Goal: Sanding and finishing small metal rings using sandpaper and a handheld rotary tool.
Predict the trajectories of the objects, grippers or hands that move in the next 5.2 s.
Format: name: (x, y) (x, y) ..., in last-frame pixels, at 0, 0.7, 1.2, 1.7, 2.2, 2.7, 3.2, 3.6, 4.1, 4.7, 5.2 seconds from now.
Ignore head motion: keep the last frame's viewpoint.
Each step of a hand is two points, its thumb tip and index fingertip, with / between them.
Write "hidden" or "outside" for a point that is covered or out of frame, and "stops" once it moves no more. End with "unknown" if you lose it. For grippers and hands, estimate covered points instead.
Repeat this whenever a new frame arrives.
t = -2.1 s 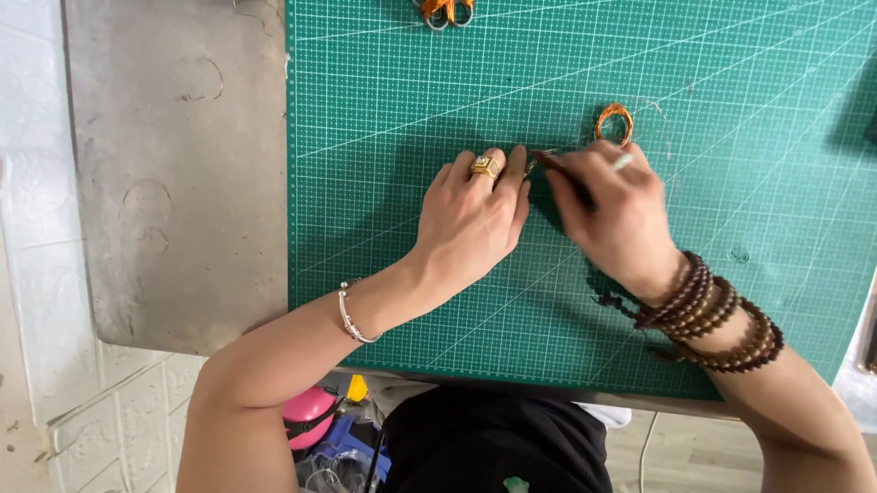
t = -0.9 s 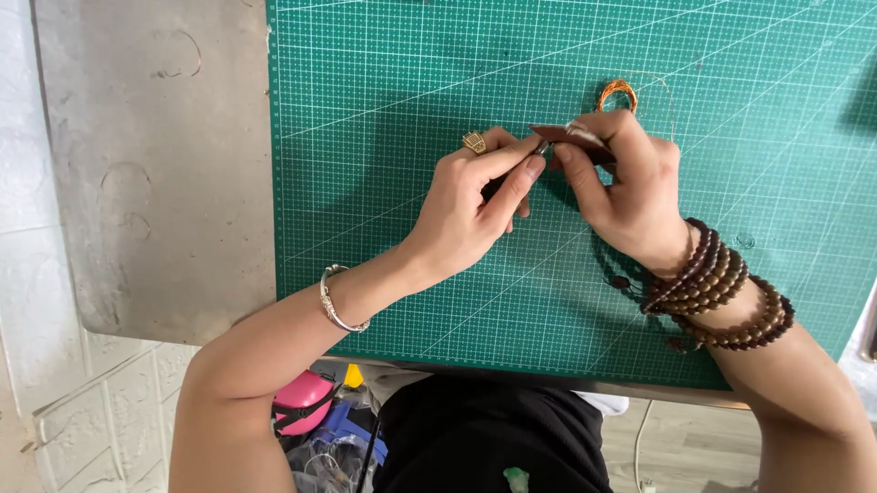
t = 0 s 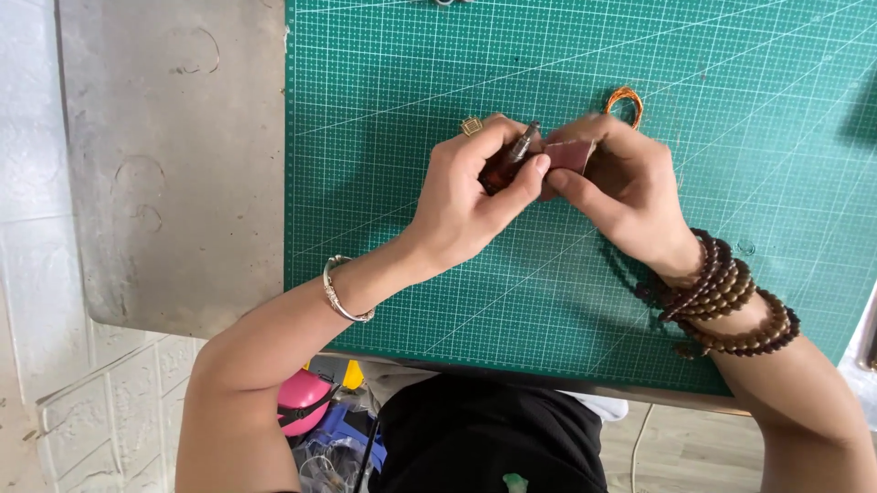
dark rotary tool with metal tip: (504, 164) (510, 175) (515, 176) (518, 190) (515, 192) (518, 194) (514, 186) (510, 185) (505, 187) (508, 186) (528, 179)
folded reddish-brown sandpaper: (567, 160) (571, 168) (573, 160) (588, 168) (587, 165) (586, 160) (581, 152) (579, 151) (610, 130) (605, 151) (677, 128)
left hand: (540, 159)/(543, 156) (554, 172)/(542, 171) (557, 169)/(550, 171) (548, 173)/(564, 139) (546, 175)/(558, 137) (552, 175)/(563, 136) (548, 165)/(557, 133) (544, 162)/(554, 127) (536, 150)/(540, 113) (537, 157)/(554, 132) (576, 162)/(604, 143)
right hand: (548, 166)/(549, 159) (568, 143)/(559, 147) (580, 140)/(575, 143) (568, 151)/(564, 150) (572, 149)/(566, 144) (573, 149)/(569, 145) (573, 144)/(567, 139) (575, 141)/(571, 138) (615, 128)/(562, 100) (588, 154)/(590, 135) (660, 129)/(662, 124)

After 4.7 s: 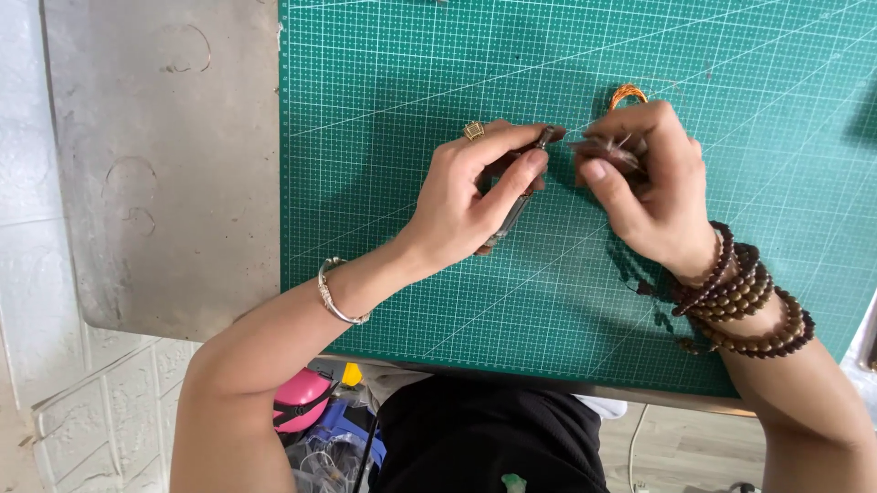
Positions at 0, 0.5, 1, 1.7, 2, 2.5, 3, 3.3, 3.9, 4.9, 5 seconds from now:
dark rotary tool with metal tip: (511, 189) (533, 184) outside (834, 391) (790, 408) (804, 424) (774, 405) (803, 405) (777, 392) (754, 364) (762, 376)
folded reddish-brown sandpaper: (611, 153) (688, 132) hidden outside outside outside outside outside outside outside outside
left hand: (542, 160)/(559, 133) (584, 168)/(612, 147) unknown
right hand: (594, 157)/(596, 136) (670, 133)/(672, 127) unknown

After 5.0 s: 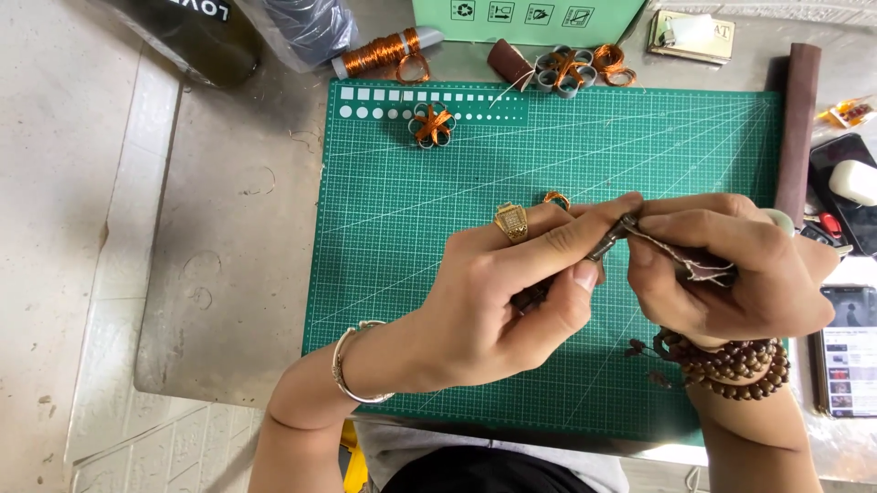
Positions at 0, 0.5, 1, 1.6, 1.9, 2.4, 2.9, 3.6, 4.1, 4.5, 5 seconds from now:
dark rotary tool with metal tip: (543, 289) (546, 297) (542, 284) (566, 283) (569, 289) (557, 284) (565, 294) (549, 283) (557, 294) (573, 297) (579, 288)
folded reddish-brown sandpaper: (682, 255) (686, 267) (682, 261) (666, 256) (666, 267) (664, 292) (675, 313) (711, 268) (668, 288) (660, 297) (656, 294)
left hand: (591, 265)/(622, 204) (593, 274)/(624, 208) (592, 273)/(624, 208) (579, 259)/(624, 208) (584, 264)/(630, 207) (611, 291)/(632, 215) (609, 284)/(653, 229) (591, 277)/(633, 215) (603, 283)/(639, 227) (603, 288)/(633, 224) (598, 285)/(626, 220)
right hand: (637, 236)/(656, 228) (641, 264)/(650, 241) (640, 262)/(645, 239) (617, 244)/(627, 225) (622, 260)/(637, 227) (613, 274)/(640, 246) (639, 291)/(660, 273) (654, 259)/(647, 269) (633, 248)/(645, 260) (638, 248)/(653, 262) (628, 245)/(654, 258)

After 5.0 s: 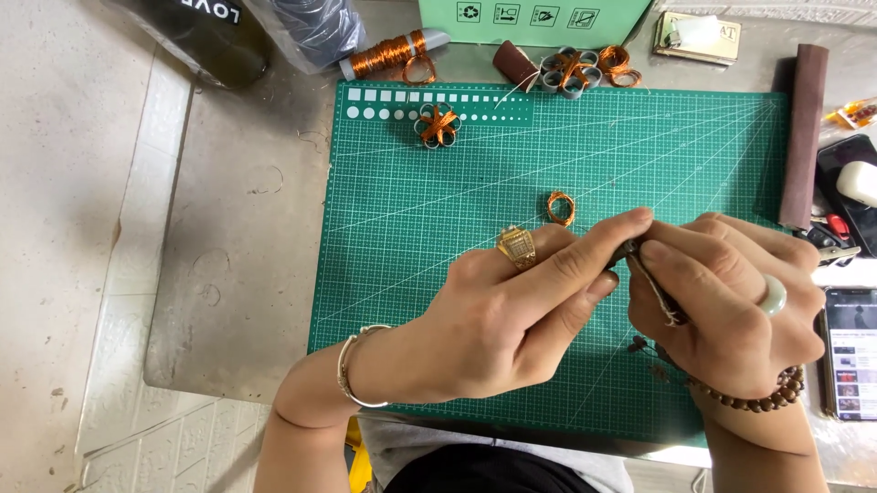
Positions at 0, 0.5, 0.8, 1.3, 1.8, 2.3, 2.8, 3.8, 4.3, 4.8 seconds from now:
dark rotary tool with metal tip: (582, 283) (574, 275) (550, 286) (569, 287) (594, 282) (552, 277) (547, 274) (565, 283) (556, 276) (583, 278)
folded reddish-brown sandpaper: (659, 290) (645, 276) (671, 278) (650, 291) (655, 304) (686, 294) (655, 297) (636, 301) (640, 303) (647, 305)
left hand: (602, 281)/(629, 216) (598, 270)/(625, 208) (596, 274)/(624, 210) (601, 276)/(626, 211) (598, 280)/(636, 227) (620, 281)/(602, 288) (607, 277)/(600, 238) (607, 276)/(612, 234) (606, 270)/(611, 229) (613, 270)/(616, 233)
right hand: (632, 242)/(657, 255) (625, 245)/(652, 239) (643, 234)/(642, 240) (627, 248)/(649, 249) (624, 262)/(655, 258) (655, 266)/(658, 241) (628, 272)/(652, 256) (646, 267)/(653, 255) (640, 276)/(637, 258) (627, 269)/(655, 268)

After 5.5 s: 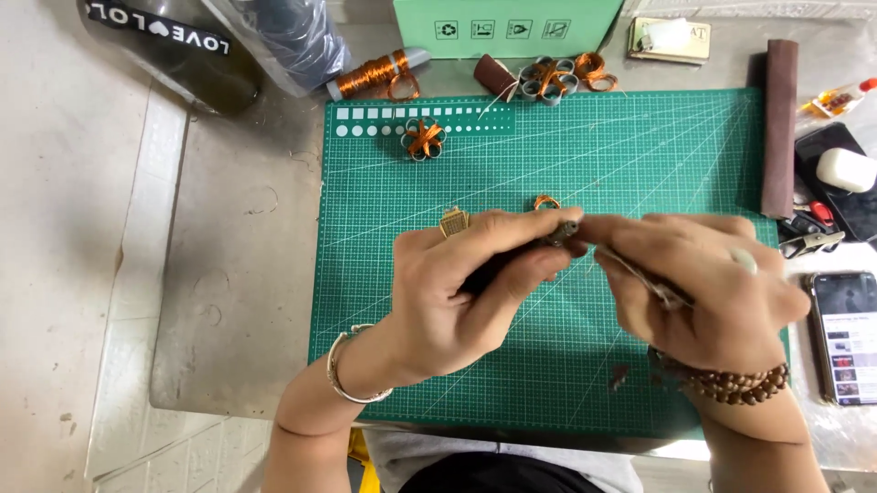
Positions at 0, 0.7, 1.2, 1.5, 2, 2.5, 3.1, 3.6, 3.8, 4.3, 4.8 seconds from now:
dark rotary tool with metal tip: (504, 262) (544, 272) (546, 273) (541, 275) (542, 279) (514, 273) (490, 244) (477, 242) (482, 240) (479, 235) (475, 231)
folded reddish-brown sandpaper: (647, 277) (622, 290) (610, 293) (611, 295) (615, 298) (733, 236) (659, 193) (593, 223) (589, 224) (573, 216) (561, 208)
left hand: (554, 261)/(562, 216) (572, 268)/(566, 226) (576, 269)/(568, 226) (570, 275)/(575, 228) (566, 277)/(572, 231) (561, 270)/(562, 224) (560, 256)/(550, 192) (542, 223)/(518, 236) (543, 220)/(515, 238) (537, 208)/(525, 226) (536, 207)/(528, 220)
right hand: (609, 252)/(593, 230) (587, 268)/(611, 250) (591, 261)/(618, 253) (589, 263)/(617, 255) (587, 270)/(614, 260) (687, 227)/(690, 203) (686, 185)/(707, 176) (581, 224)/(583, 216) (591, 232)/(578, 216) (582, 209)/(575, 200) (542, 206)/(552, 177)

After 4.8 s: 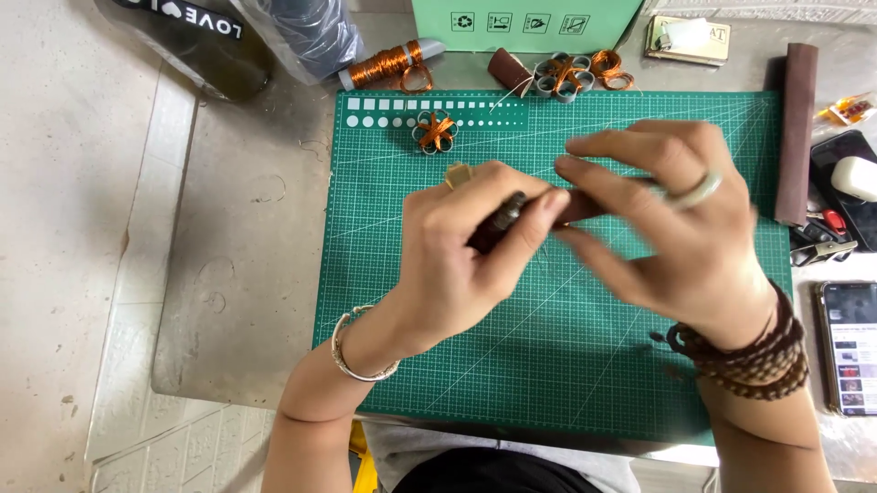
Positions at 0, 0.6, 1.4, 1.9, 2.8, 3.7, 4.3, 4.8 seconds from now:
dark rotary tool with metal tip: (495, 226) (514, 234) (532, 230) (539, 250) (520, 266) (547, 277) (574, 273) (530, 260)
folded reddish-brown sandpaper: (582, 205) (651, 196) (665, 208) (624, 256) (679, 249) (639, 294) (635, 299) (677, 273)
left hand: (559, 203)/(549, 216) (531, 220)/(573, 211) (582, 236)/(569, 210) (589, 252)/(583, 221) (575, 270)/(571, 248) (603, 280)/(602, 247) (605, 284)/(603, 241) (574, 266)/(585, 243)
right hand: (561, 202)/(573, 173) (612, 175)/(618, 166) (629, 207)/(636, 191) (608, 242)/(628, 217) (638, 208)/(631, 199) (620, 264)/(637, 259) (635, 268)/(643, 257) (640, 257)/(639, 256)

